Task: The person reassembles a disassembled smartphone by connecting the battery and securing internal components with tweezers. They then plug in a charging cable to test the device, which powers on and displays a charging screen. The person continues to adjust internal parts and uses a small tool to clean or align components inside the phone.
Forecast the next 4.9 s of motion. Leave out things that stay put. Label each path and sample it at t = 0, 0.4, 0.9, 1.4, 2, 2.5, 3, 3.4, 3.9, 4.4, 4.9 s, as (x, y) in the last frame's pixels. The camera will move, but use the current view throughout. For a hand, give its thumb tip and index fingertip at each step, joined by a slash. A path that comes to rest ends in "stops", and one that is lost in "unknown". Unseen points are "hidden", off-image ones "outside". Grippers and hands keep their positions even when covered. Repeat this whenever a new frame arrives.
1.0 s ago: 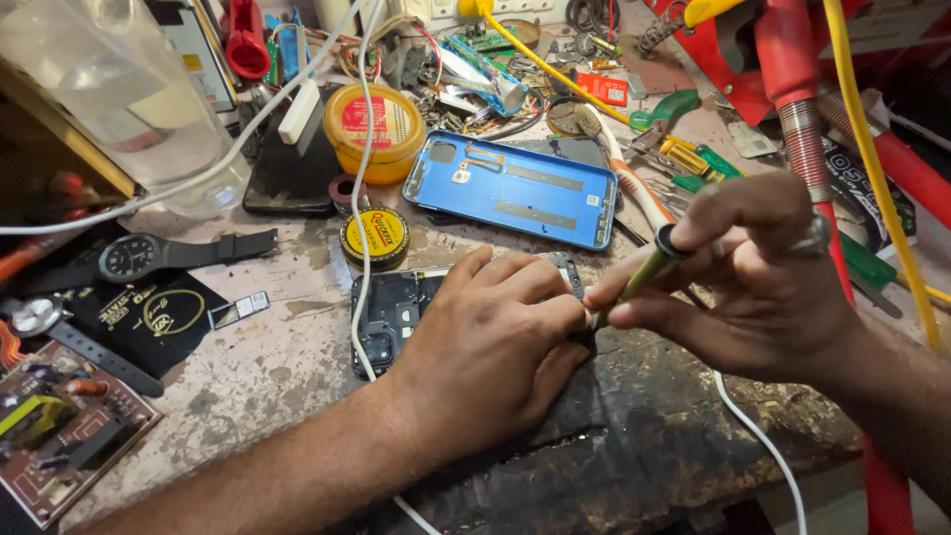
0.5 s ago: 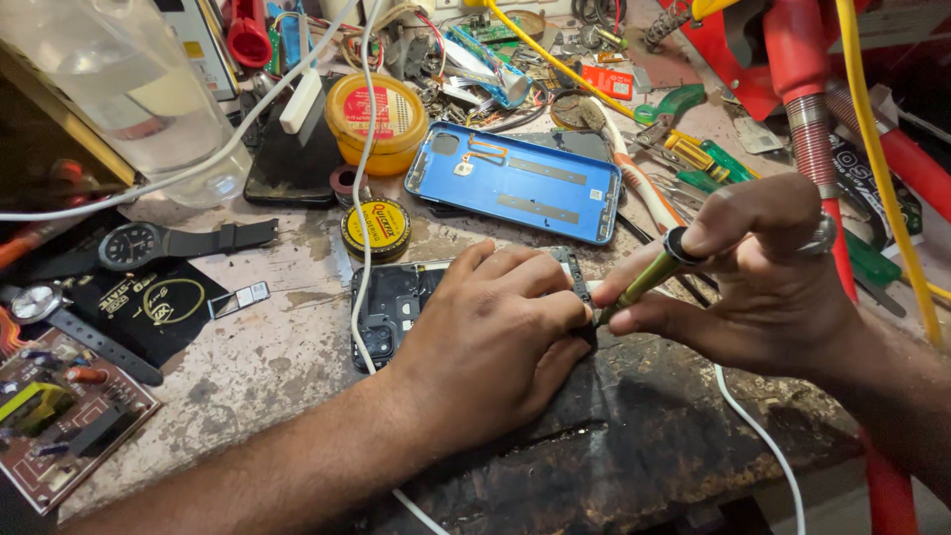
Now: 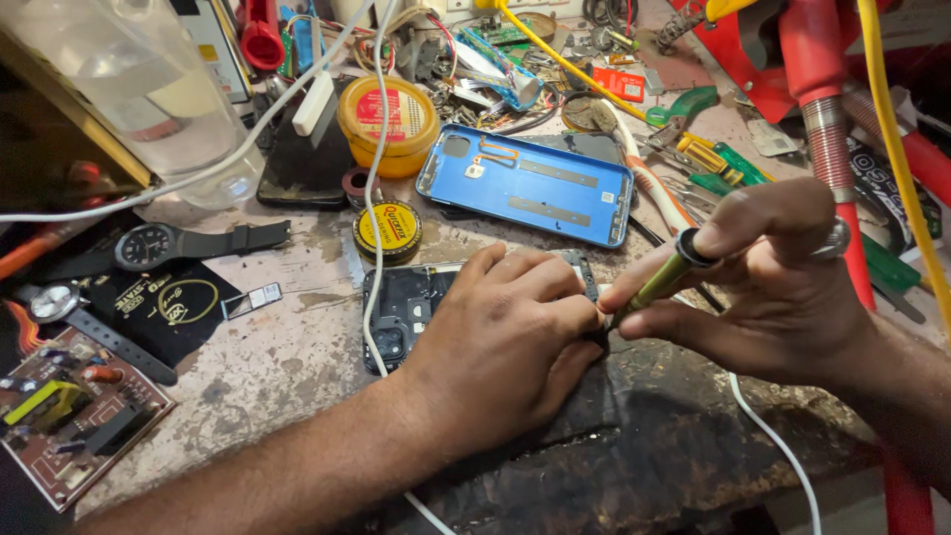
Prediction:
green precision screwdriver: (658, 281) (657, 280) (658, 281) (653, 284) (648, 286) (648, 296) (679, 108) (609, 135) (588, 150) (605, 151) (632, 161)
left hand: (594, 355)/(591, 329) (595, 357)/(589, 333) (596, 358)/(591, 331) (592, 357)/(589, 327) (587, 359)/(587, 332) (592, 362)/(590, 331) (591, 366)/(572, 350) (581, 363)/(562, 348) (580, 360)/(559, 349) (599, 351)/(548, 303) (581, 289)/(552, 266)
right hand: (644, 334)/(712, 237) (640, 336)/(713, 239) (643, 336)/(711, 240) (634, 332)/(703, 244) (627, 334)/(690, 246) (627, 342)/(700, 261) (641, 180)/(709, 56) (578, 177)/(656, 82) (570, 192)/(633, 105) (583, 189)/(657, 81) (609, 206)/(694, 65)

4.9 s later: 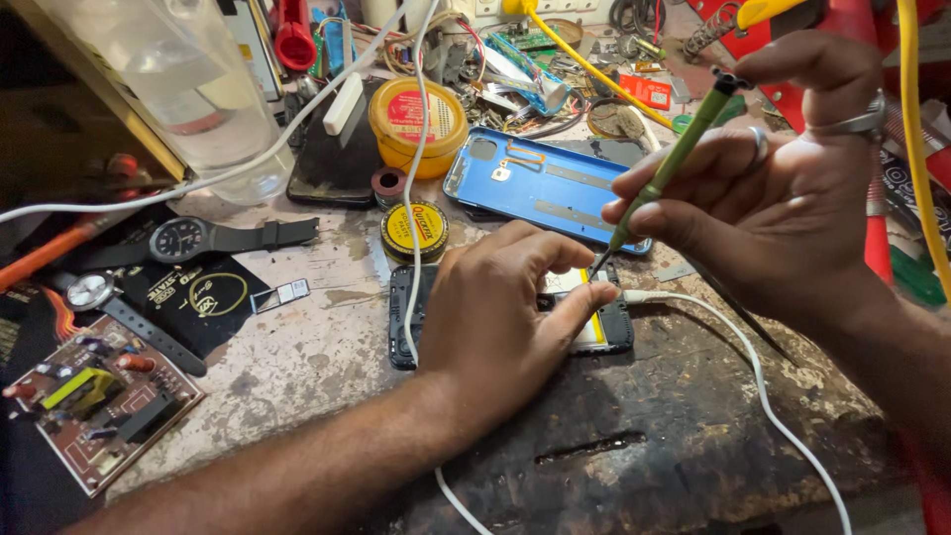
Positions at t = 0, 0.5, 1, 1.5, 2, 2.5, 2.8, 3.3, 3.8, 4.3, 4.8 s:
green precision screwdriver: (669, 166) (674, 164) (678, 163) (670, 185) (694, 173) (694, 173) (700, 176) (713, 211) (681, 225) (687, 232) (679, 232)
left hand: (610, 295)/(580, 270) (611, 292)/(586, 275) (605, 283)/(586, 277) (607, 284)/(589, 283) (610, 282)/(590, 273) (607, 282)/(594, 274) (613, 280)/(594, 275) (599, 318)/(596, 305) (601, 361)/(581, 346) (609, 356)/(583, 346) (619, 365)/(595, 332)
right hand: (642, 211)/(738, 71) (645, 211)/(737, 73) (646, 215)/(735, 74) (642, 234)/(721, 101) (656, 224)/(682, 143) (654, 224)/(684, 133) (651, 229)/(747, 81) (688, 254)/(787, 131) (668, 271)/(747, 162) (663, 274)/(738, 172) (663, 277)/(732, 169)

